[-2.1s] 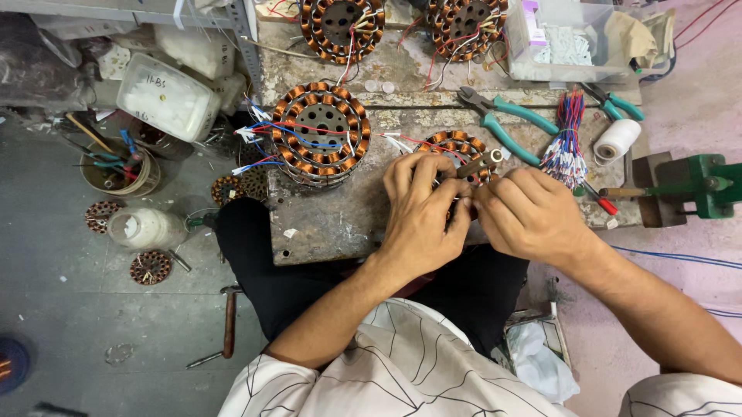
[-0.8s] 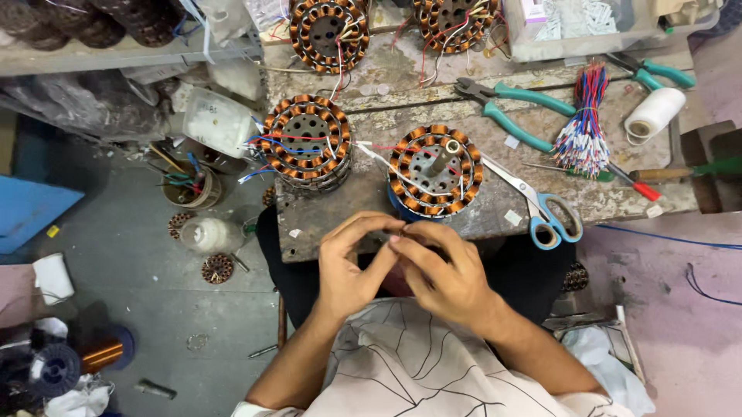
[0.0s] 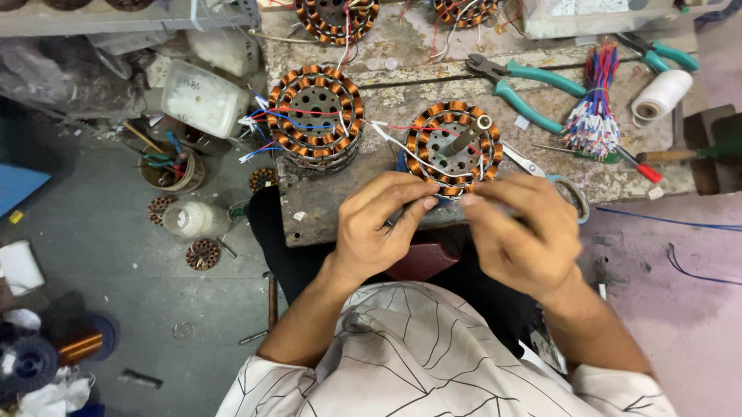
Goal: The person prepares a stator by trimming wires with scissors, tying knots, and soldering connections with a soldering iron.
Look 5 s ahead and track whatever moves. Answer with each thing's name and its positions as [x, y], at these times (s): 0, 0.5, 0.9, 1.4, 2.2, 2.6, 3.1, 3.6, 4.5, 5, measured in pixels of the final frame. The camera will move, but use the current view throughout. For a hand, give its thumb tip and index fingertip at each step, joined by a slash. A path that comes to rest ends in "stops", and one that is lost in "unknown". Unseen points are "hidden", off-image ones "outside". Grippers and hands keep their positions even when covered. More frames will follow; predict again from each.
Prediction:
left hand: [428, 200]/[428, 186] [437, 195]/[436, 186] [436, 184]/[436, 171] [439, 179]/[439, 170] [448, 181]/[452, 168] [455, 193]/[459, 178] [457, 194]/[461, 183] [461, 194]/[463, 180] [455, 192]/[458, 182] [457, 195]/[455, 183]
right hand: [477, 206]/[473, 194] [458, 179]/[468, 181] [461, 182]/[466, 173] [460, 171]/[464, 170] [487, 202]/[473, 174] [484, 184]/[481, 170] [485, 192]/[484, 183] [475, 178]/[477, 169] [495, 209]/[472, 187] [479, 193]/[483, 183]

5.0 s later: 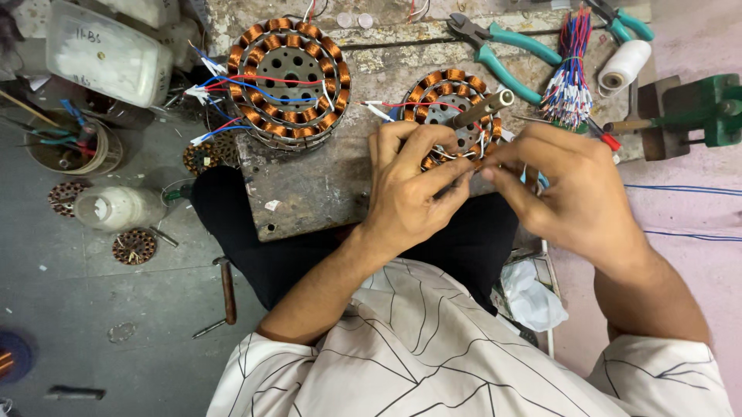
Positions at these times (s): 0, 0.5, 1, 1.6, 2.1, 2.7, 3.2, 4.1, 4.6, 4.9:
right hand: [490, 176]/[496, 165] [487, 190]/[487, 179] [486, 190]/[489, 180] [489, 172]/[493, 165] [494, 163]/[498, 157] [488, 181]/[493, 171] [490, 187]/[497, 179] [493, 181]/[501, 173] [491, 173]/[498, 167] [495, 161]/[501, 155]

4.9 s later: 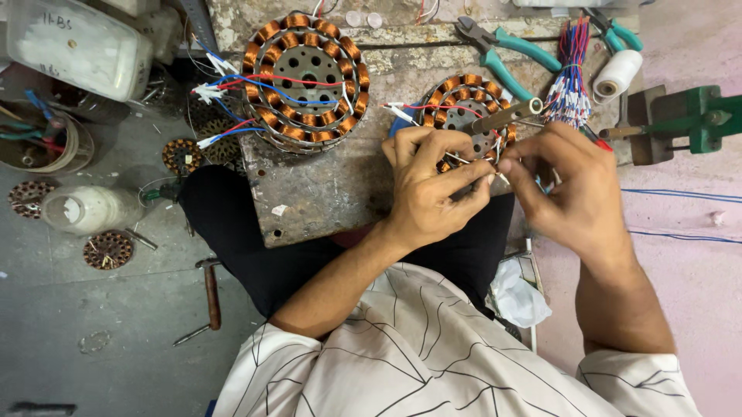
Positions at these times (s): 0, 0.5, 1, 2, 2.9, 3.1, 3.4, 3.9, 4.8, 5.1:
scissors with light blue handles: hidden hidden hidden hidden [517, 162] [547, 234] [492, 281] [475, 268] [504, 147] [504, 147]
right hand: [506, 168]/[514, 162] [495, 186]/[505, 179] [505, 175]/[509, 169] [502, 195]/[506, 186] [529, 200]/[540, 176] [564, 249]/[543, 225] [562, 317]/[501, 326] [537, 294]/[497, 310] [542, 193]/[532, 169] [520, 185]/[504, 170]

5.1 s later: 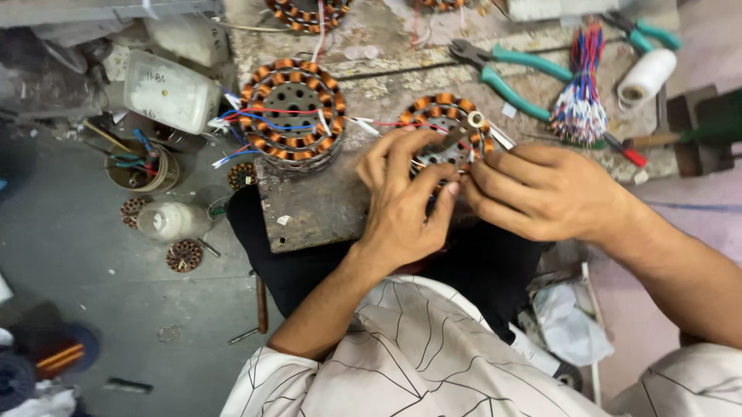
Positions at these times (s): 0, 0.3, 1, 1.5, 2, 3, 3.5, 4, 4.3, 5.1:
left hand: [452, 188]/[451, 171] [450, 189]/[448, 180] [452, 191]/[449, 176] [454, 193]/[454, 177] [443, 194]/[427, 170] [371, 146]/[352, 102] [456, 207]/[416, 170] [442, 164]/[407, 147] [460, 207]/[437, 201] [449, 175]/[434, 172]
right hand: [492, 194]/[469, 179] [474, 188]/[475, 178] [477, 185]/[475, 180] [485, 201]/[477, 188] [517, 201]/[521, 188] [486, 211]/[498, 184] [554, 232]/[573, 213] [615, 237]/[626, 233] [529, 180]/[555, 170] [507, 194]/[504, 192]

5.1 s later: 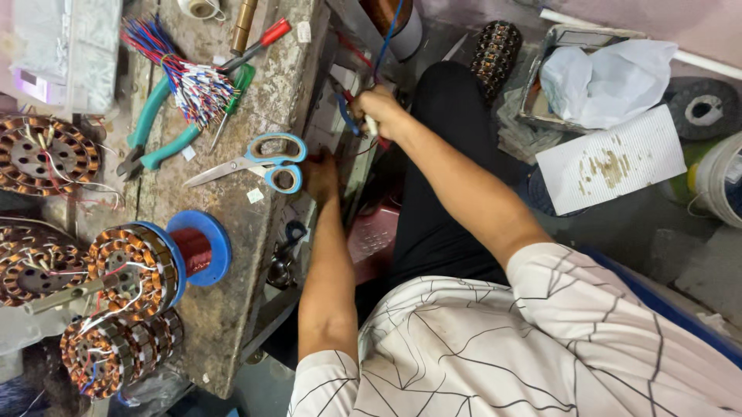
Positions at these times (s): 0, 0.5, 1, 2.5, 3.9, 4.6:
pliers with red and blue handles: [348, 107] [344, 131] [338, 158] [250, 368] [200, 361] [207, 371]
red soldering iron with red cord: hidden hidden hidden [97, 306] [132, 321] [132, 321]
left hand: [325, 147]/[318, 157] [315, 157]/[309, 161] [320, 163]/[324, 174] [254, 359]/[264, 332] [215, 361]/[217, 350] [216, 380]/[233, 366]
right hand: [354, 111]/[354, 109] [369, 157]/[350, 145] [323, 146]/[319, 141] [192, 243]/[155, 212] unknown

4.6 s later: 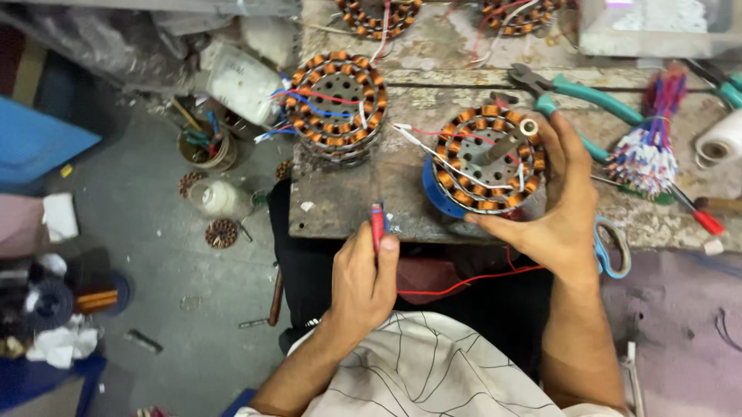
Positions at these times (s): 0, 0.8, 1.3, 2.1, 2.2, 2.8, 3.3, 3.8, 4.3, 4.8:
copper-wound stator with metal shaft and red and white leads: [488, 160] [488, 160] [488, 160] [488, 160] [488, 160] [488, 160] [488, 160] [488, 160] [488, 160] [490, 184]
pliers with red and blue handles: [378, 215] [391, 209] [391, 200] [393, 194] [394, 197] [387, 189] [393, 190] [383, 194] [391, 186] [447, 207]
red soldering iron with red cord: [519, 167] [519, 167] [518, 186] [587, 161] [615, 167] [621, 205] [606, 218] outside [640, 193] [637, 210]
left hand: [390, 239]/[388, 242] [410, 241]/[395, 238] [409, 232]/[394, 235] [406, 225]/[394, 240] [405, 226]/[394, 239] [398, 222]/[398, 230] [403, 225]/[402, 229] [397, 228]/[400, 232] [402, 223]/[405, 228] [463, 240]/[449, 238]
right hand: [466, 218]/[559, 113] [500, 222]/[543, 169] [500, 207]/[525, 180] [582, 203]/[602, 168] [600, 208]/[612, 180] [610, 263]/[613, 217] [608, 268]/[590, 225] [646, 275]/[657, 236] [551, 208]/[565, 191] [518, 240]/[565, 202]

